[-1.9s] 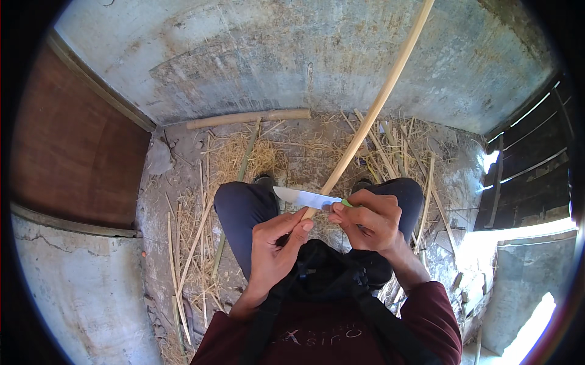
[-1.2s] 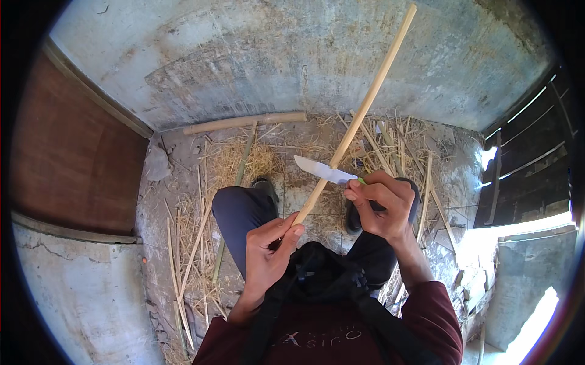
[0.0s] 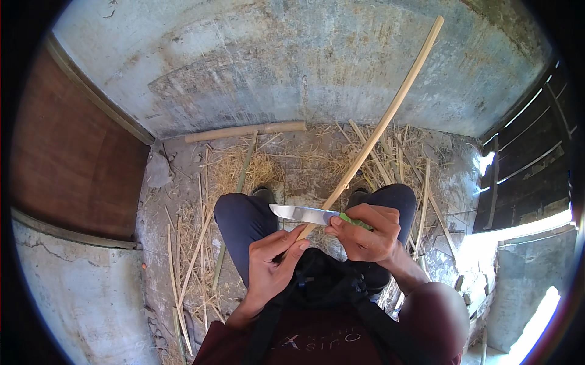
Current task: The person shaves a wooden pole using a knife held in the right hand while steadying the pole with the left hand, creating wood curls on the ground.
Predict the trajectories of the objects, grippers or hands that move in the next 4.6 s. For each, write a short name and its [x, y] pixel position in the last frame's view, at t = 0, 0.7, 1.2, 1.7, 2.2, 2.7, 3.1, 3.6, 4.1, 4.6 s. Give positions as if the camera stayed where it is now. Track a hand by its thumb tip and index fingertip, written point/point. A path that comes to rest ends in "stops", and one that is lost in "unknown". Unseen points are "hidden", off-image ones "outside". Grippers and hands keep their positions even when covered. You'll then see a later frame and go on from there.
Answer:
long pale wooden strip: [374, 139] [369, 140] [349, 159] [330, 144] [344, 141] [348, 136] [350, 135] [344, 144] [349, 144] [351, 140]
knife with green handle: [322, 217] [341, 200] [402, 142] [352, 175] [307, 219] [306, 224] [308, 225] [345, 184] [311, 224] [324, 205]
left hand: [307, 242]/[303, 224] [300, 245]/[298, 227] [285, 254]/[285, 240] [286, 236]/[296, 232] [301, 232]/[305, 232] [302, 232]/[306, 230] [304, 234]/[309, 233] [302, 237]/[306, 240] [302, 238]/[306, 243] [305, 242]/[303, 242]
right hand: [327, 228]/[330, 219] [345, 214]/[353, 207] [402, 153]/[408, 158] [353, 192]/[362, 183] [317, 233]/[321, 224] [315, 238]/[319, 229] [317, 237]/[320, 229] [342, 200]/[350, 197] [320, 235]/[322, 228] [334, 214]/[341, 212]

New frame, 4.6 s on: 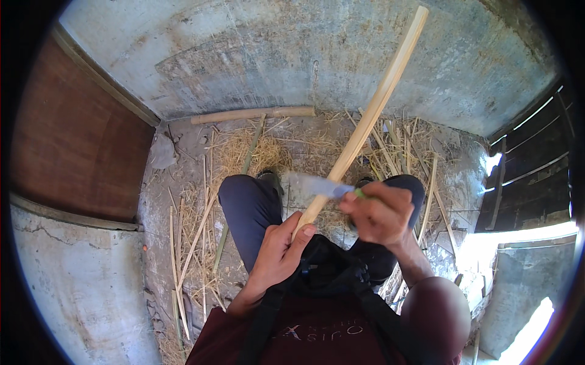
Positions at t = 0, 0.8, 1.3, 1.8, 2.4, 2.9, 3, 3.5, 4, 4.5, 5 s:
long pale wooden strip: [365, 126] [365, 128] [363, 124] [360, 130] [352, 135] [339, 142] [340, 138] [357, 131] [359, 131] [366, 125] [366, 121]
knife with green handle: [335, 190] [320, 211] [327, 200] [340, 187] [353, 175] [339, 187] [336, 189] [322, 200] [314, 213] [312, 218] [318, 213]
left hand: [313, 227]/[310, 228] [314, 225]/[309, 234] [307, 224]/[300, 234] [303, 226]/[293, 241] [296, 227]/[288, 242] [290, 227]/[287, 240] [291, 226]/[289, 238] [308, 222]/[306, 225] [313, 222]/[313, 225] [313, 223]/[319, 219] [316, 224]/[324, 221]
right hand: [345, 200]/[352, 198] [329, 222]/[333, 217] [335, 210]/[340, 204] [348, 200]/[356, 192] [364, 182]/[372, 179] [420, 136]/[423, 141] [408, 147]/[412, 148] [330, 215]/[337, 205] [320, 227]/[328, 218] [319, 231]/[328, 223] [325, 222]/[332, 215]

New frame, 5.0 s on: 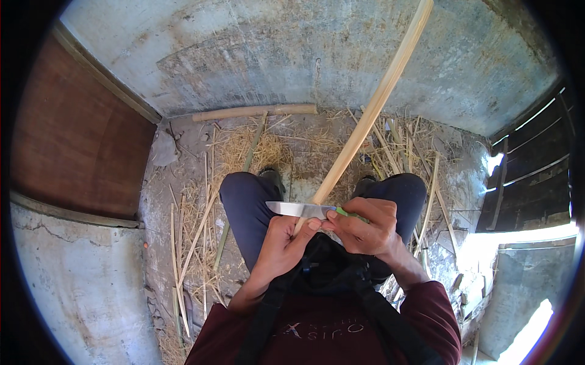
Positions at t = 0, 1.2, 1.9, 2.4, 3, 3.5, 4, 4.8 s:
long pale wooden strip: [368, 119] [355, 140] [354, 139] [352, 145] [340, 151] [335, 153] [315, 154] [351, 135]
knife with green handle: [319, 212] [359, 165] [366, 155] [359, 160] [397, 96] [392, 89] [417, 120] [316, 203]
left hand: [317, 222]/[325, 220] [312, 234]/[307, 232] [307, 236]/[299, 240] [305, 237]/[296, 241] [295, 243]/[289, 249] [294, 242]/[288, 249] [285, 232]/[278, 241] [315, 217]/[314, 218]
right hand: [326, 221]/[333, 214] [361, 179]/[368, 178] [370, 164]/[378, 167] [365, 167]/[374, 165] [396, 107]/[402, 109] [397, 93]/[404, 100] [412, 113]/[416, 113] [324, 215]/[329, 205]

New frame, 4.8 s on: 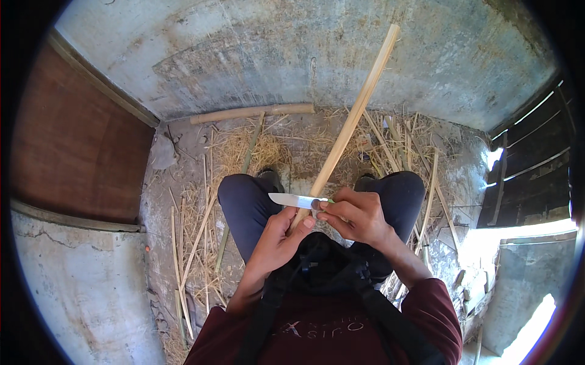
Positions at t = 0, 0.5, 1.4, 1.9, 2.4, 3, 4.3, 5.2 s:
long pale wooden strip: [346, 134] [354, 130] [364, 125] [362, 127] [360, 126] [352, 134] [364, 126] [368, 133]
knife with green handle: [313, 203] [315, 208] [307, 217] [310, 212] [310, 209] [358, 169] [308, 210] [320, 208]
left hand: [312, 217]/[311, 218] [317, 218]/[321, 221] [310, 224]/[324, 232] [310, 218]/[316, 234] [313, 219]/[320, 222] [309, 223]/[303, 233] [307, 215]/[317, 221] [313, 215]/[311, 219]
right hand: [321, 215]/[326, 206] [322, 220]/[327, 213] [317, 227]/[324, 224] [319, 222]/[320, 218] [319, 218]/[322, 212] [351, 188]/[361, 186] [316, 221]/[321, 216] [331, 213]/[335, 211]

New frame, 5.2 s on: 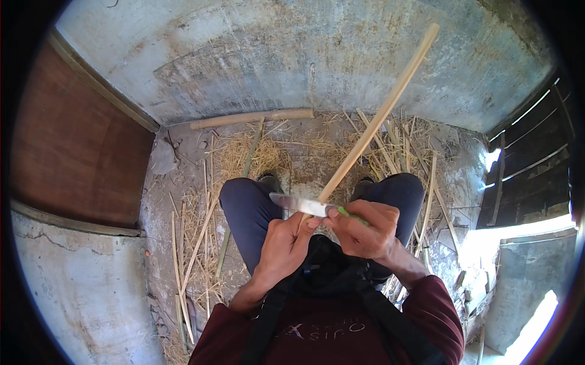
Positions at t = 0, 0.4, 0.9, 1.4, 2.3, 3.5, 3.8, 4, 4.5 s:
long pale wooden strip: [367, 136] [350, 140] [346, 135] [360, 138] [329, 146] [326, 145] [325, 152] [329, 143] [336, 143]
knife with green handle: [322, 209] [368, 159] [365, 160] [428, 87] [443, 63] [397, 77] [389, 75] [382, 82] [348, 160]
left hand: [314, 217]/[313, 221] [305, 221]/[301, 226] [299, 219]/[296, 228] [307, 222]/[302, 229] [291, 227]/[285, 236] [309, 194]/[304, 203] [300, 184]/[309, 203] [302, 186]/[310, 202] [315, 212]/[318, 189]
right hand: [333, 214]/[337, 212] [372, 172]/[381, 179] [370, 167]/[377, 162] [422, 86]/[415, 72] [418, 55]/[416, 49] [386, 77]/[376, 69] [389, 79]/[384, 69] [385, 93]/[382, 84] [345, 179]/[358, 164]

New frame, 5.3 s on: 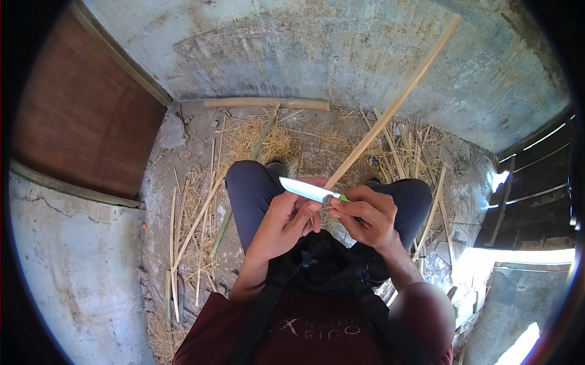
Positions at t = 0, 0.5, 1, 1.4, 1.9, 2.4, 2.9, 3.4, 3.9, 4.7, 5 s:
long pale wooden strip: [365, 142] [367, 153] [376, 156] [368, 151] [371, 154] [369, 158] [374, 163] [369, 162] [372, 164] [356, 163] [360, 166]
knife with green handle: [326, 196] [329, 196] [334, 200] [332, 199] [328, 203] [331, 199] [327, 205] [331, 202] [336, 202] [372, 182] [337, 199]
left hand: [318, 203]/[324, 186] [326, 211]/[329, 190] [325, 204]/[319, 202] [325, 205]/[318, 207] [323, 206]/[314, 207] [324, 205]/[317, 202] [322, 210]/[313, 202] [322, 206]/[309, 207] [323, 210]/[313, 208] [314, 213]/[309, 206] [320, 215]/[313, 203]
right hand: [330, 212]/[335, 204] [334, 212]/[339, 204] [336, 216]/[340, 209] [334, 213]/[341, 212] [332, 219]/[335, 212] [335, 217]/[338, 213] [333, 222]/[337, 216] [335, 217]/[336, 212] [339, 219]/[344, 213] [366, 196]/[374, 194] [342, 214]/[349, 208]

